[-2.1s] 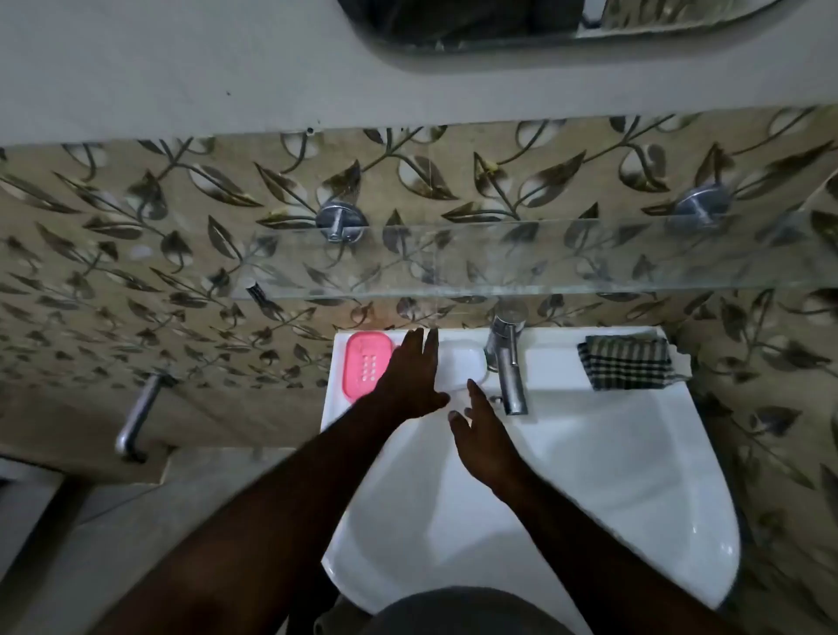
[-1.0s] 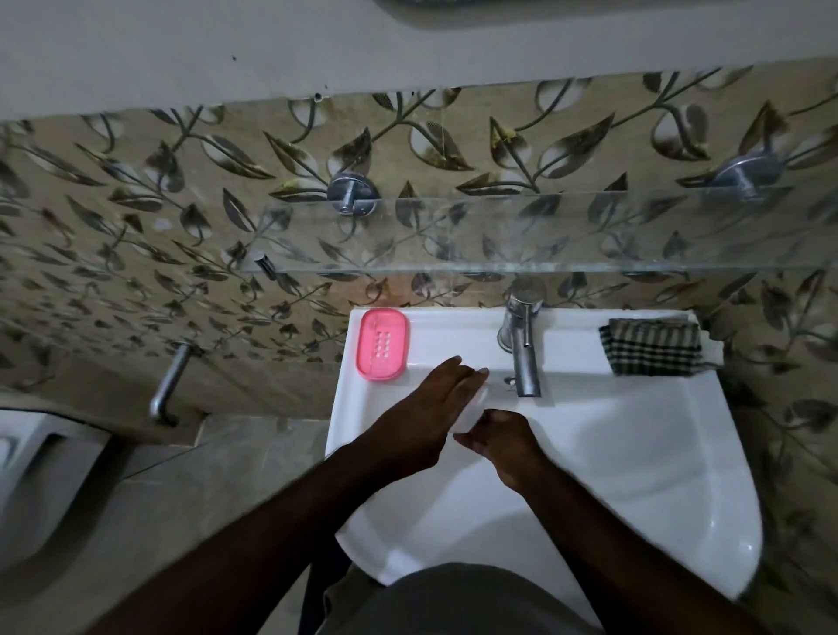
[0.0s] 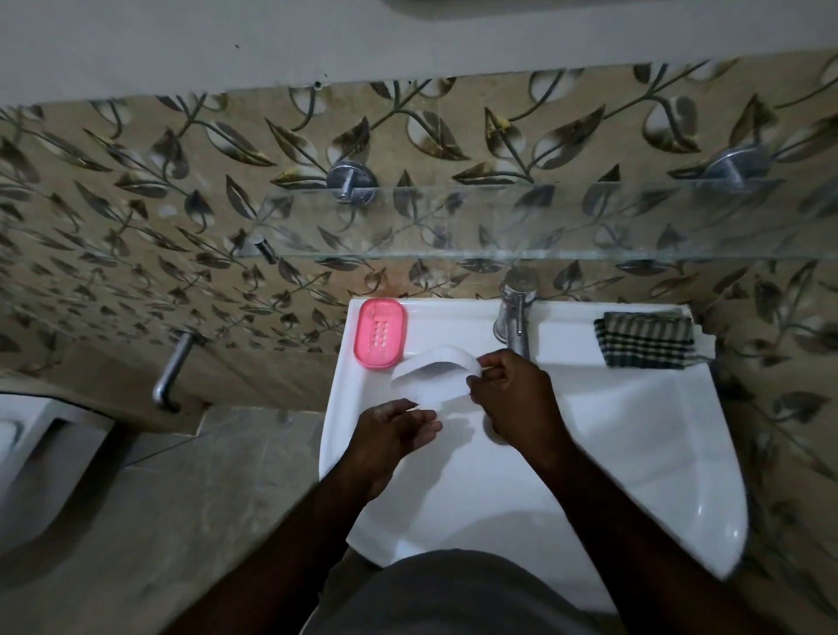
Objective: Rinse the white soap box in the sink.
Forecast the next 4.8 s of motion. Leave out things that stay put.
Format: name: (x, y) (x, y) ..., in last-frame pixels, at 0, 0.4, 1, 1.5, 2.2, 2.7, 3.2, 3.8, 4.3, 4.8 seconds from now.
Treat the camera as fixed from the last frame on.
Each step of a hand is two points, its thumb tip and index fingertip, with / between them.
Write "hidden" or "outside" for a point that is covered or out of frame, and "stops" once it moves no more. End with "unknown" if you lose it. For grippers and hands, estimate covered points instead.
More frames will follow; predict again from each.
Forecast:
white soap box: (436, 374) (424, 352) (451, 348) (479, 338) (505, 370) (517, 376) (470, 391) (488, 418) (498, 421) (503, 434)
left hand: (420, 416)/(422, 410) (452, 376)/(471, 372) (471, 374)/(489, 379) (452, 376)/(478, 401) (440, 419)/(469, 361) (454, 372)/(439, 337) (485, 437)/(458, 364) (503, 457)/(484, 387) unknown
right hand: (472, 381)/(476, 371) (463, 349)/(447, 314) (503, 344)/(496, 327) (533, 350)/(530, 327) (555, 349)/(541, 322) (565, 367)/(548, 344) (558, 405)/(575, 400) (503, 434)/(497, 375) (456, 413)/(493, 365) (489, 369)/(484, 382)

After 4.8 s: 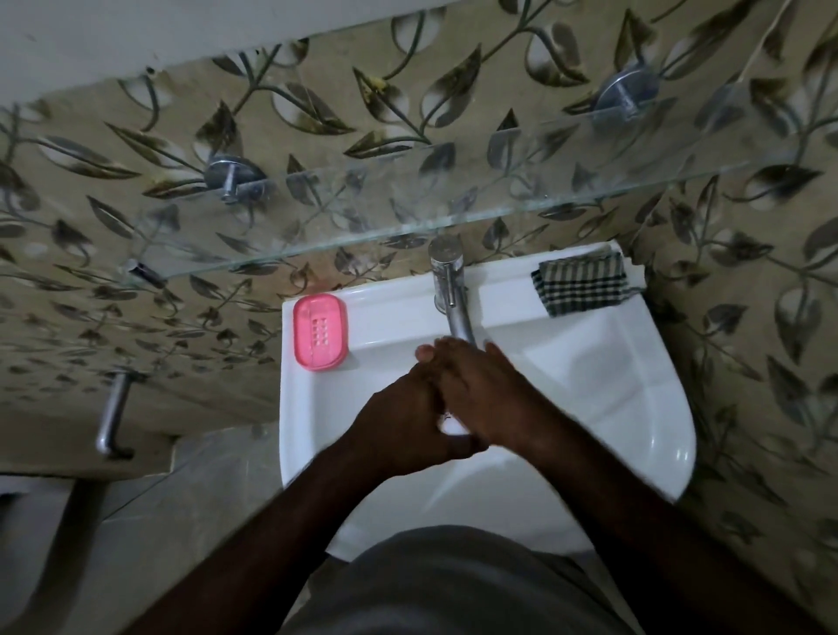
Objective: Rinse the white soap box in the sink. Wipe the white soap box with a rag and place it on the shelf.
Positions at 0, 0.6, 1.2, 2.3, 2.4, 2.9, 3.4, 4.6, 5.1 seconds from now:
white soap box: (450, 412) (419, 351) (443, 330) (378, 364) (384, 366) (377, 361) (366, 352) (413, 320) (357, 309)
green checkered rag: (584, 283) (584, 283) (583, 274) (465, 366) (444, 393) (378, 467) (372, 440) (423, 437) (359, 423)
left hand: (476, 427)/(457, 373) (453, 382)/(397, 317) (471, 359)/(431, 289) (328, 328)/(396, 324) (339, 325)/(400, 322) (348, 336)/(401, 346) (341, 323)/(405, 355) (407, 291)/(432, 291) (345, 283)/(379, 278)
right hand: (421, 352)/(424, 363) (521, 324)/(523, 337) (564, 298)/(568, 290) (449, 340)/(439, 338) (419, 354)/(412, 350) (347, 410)/(360, 425) (350, 399)/(352, 399) (404, 389)/(383, 385) (338, 364)/(317, 361)

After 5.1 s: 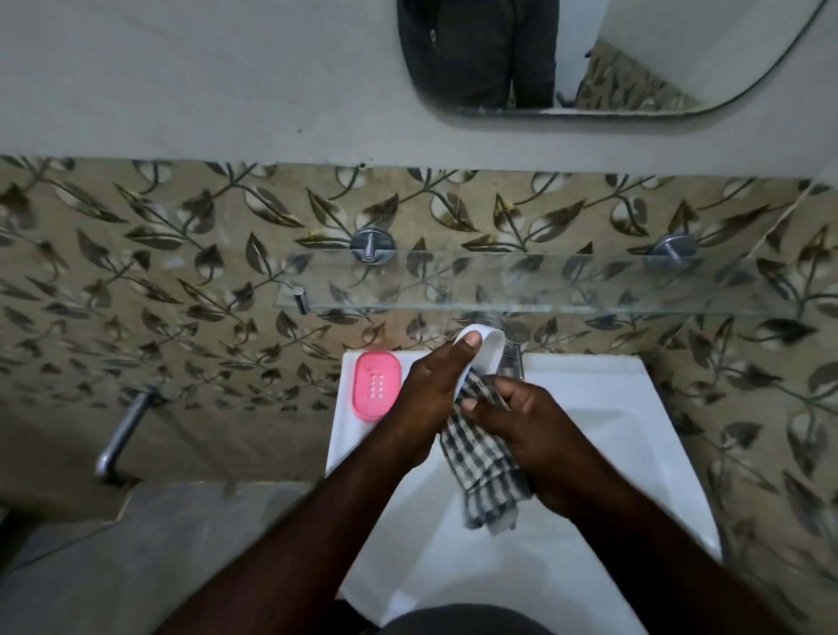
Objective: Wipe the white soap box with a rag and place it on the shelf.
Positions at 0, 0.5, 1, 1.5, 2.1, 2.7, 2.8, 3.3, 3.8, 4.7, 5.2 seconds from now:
white soap box: (479, 360) (491, 343) (475, 317) (486, 295) (488, 280) (447, 308) (448, 310) (480, 304) (457, 302) (450, 295) (459, 289)
green checkered rag: (483, 452) (498, 425) (486, 383) (493, 383) (497, 358) (556, 332) (569, 340) (502, 376) (472, 399) (469, 358) (482, 356)
left hand: (480, 337)/(497, 340) (481, 320)/(508, 346) (459, 295)/(489, 311) (477, 274)/(500, 282) (480, 265)/(500, 288) (406, 264)/(448, 266) (404, 271)/(453, 264) (447, 274)/(500, 297) (435, 264)/(464, 260) (431, 244)/(462, 246) (438, 232)/(471, 241)
right hand: (465, 400)/(448, 395) (481, 366)/(467, 369) (470, 327)/(469, 311) (475, 330)/(463, 327) (481, 294)/(465, 293) (549, 299)/(538, 278) (577, 300)/(548, 288) (470, 336)/(462, 327) (465, 389)/(446, 380) (482, 374)/(448, 344) (481, 359)/(460, 332)

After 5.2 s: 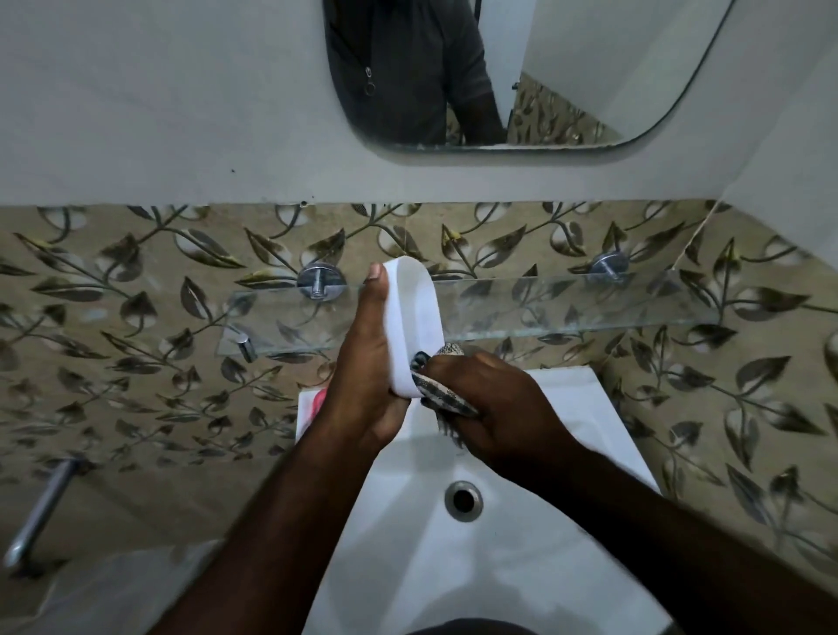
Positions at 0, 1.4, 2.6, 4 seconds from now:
white soap box: (412, 326) (411, 318) (406, 321) (390, 309)
green checkered rag: (443, 391) (427, 382) (432, 365) (404, 379)
left hand: (387, 272)/(421, 276) (394, 307)/(406, 269) (381, 303)/(406, 263) (374, 279)/(407, 278)
right hand: (441, 395)/(418, 369) (430, 382)/(404, 356) (437, 380)/(414, 347) (417, 389)/(384, 355)

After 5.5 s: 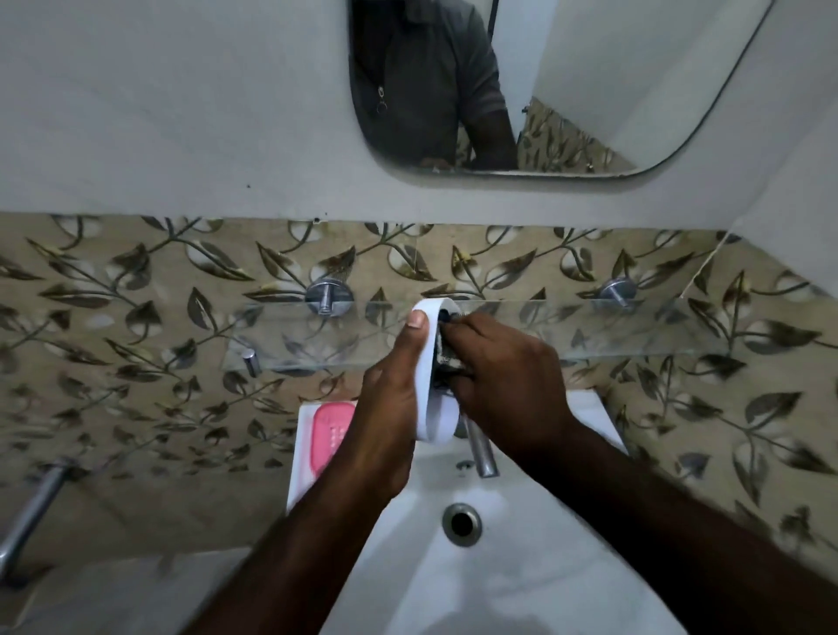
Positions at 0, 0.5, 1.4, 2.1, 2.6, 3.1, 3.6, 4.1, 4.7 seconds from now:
white soap box: (433, 369) (448, 362) (448, 381) (467, 356) (435, 378) (443, 373) (439, 376) (431, 391) hidden
green checkered rag: (445, 360) (472, 393) (469, 369) (510, 407) (510, 411) (543, 354) (463, 357) (443, 387) (428, 368)
left hand: (432, 314)/(447, 324) (442, 334)/(480, 338) (453, 325)/(471, 338) (493, 339)/(468, 294) (443, 342)/(438, 305) (489, 392)/(459, 302) (459, 394)/(473, 388) (457, 393)/(489, 356) (464, 411)/(473, 370)
right hand: (459, 368)/(444, 340) (461, 336)/(448, 331) (472, 368)/(460, 342) (500, 328)/(467, 331) (481, 349)/(469, 354) (525, 312)/(530, 306) (472, 372)/(429, 312) (460, 385)/(411, 340) (438, 421)/(380, 376)

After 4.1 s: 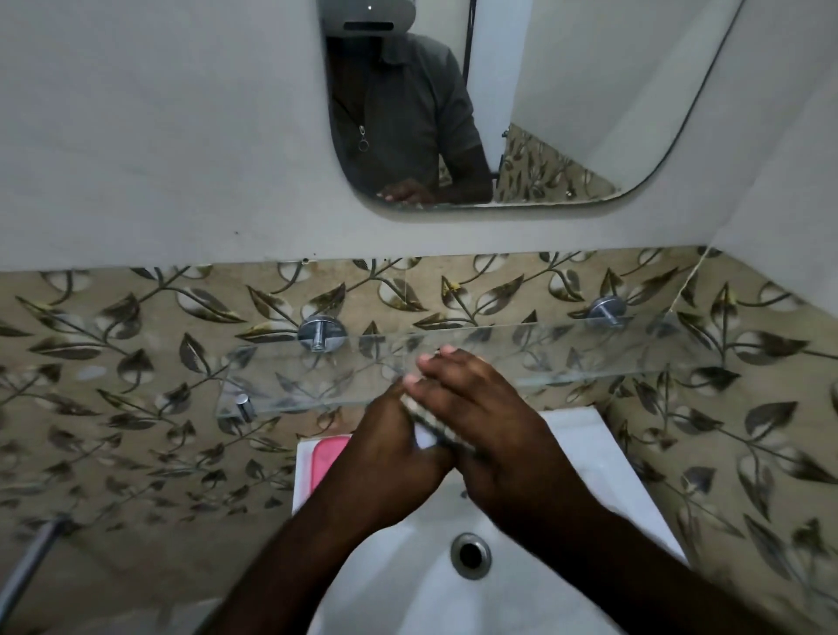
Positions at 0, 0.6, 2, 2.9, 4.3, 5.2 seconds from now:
white soap box: (427, 429) hidden (441, 430) (432, 435) (441, 450) (431, 416)
green checkered rag: (439, 424) (422, 406) (509, 430) (452, 408) (463, 424) (462, 414)
left hand: (454, 429)/(482, 391) (462, 447)/(469, 402) (467, 465)/(461, 399) (451, 452)/(447, 454) (465, 456)/(474, 432) (442, 437)/(447, 434)
right hand: (455, 421)/(404, 378) (436, 460)/(375, 417) (471, 433)/(450, 381) (468, 418)/(420, 364) (469, 436)/(421, 391) (470, 412)/(426, 346)

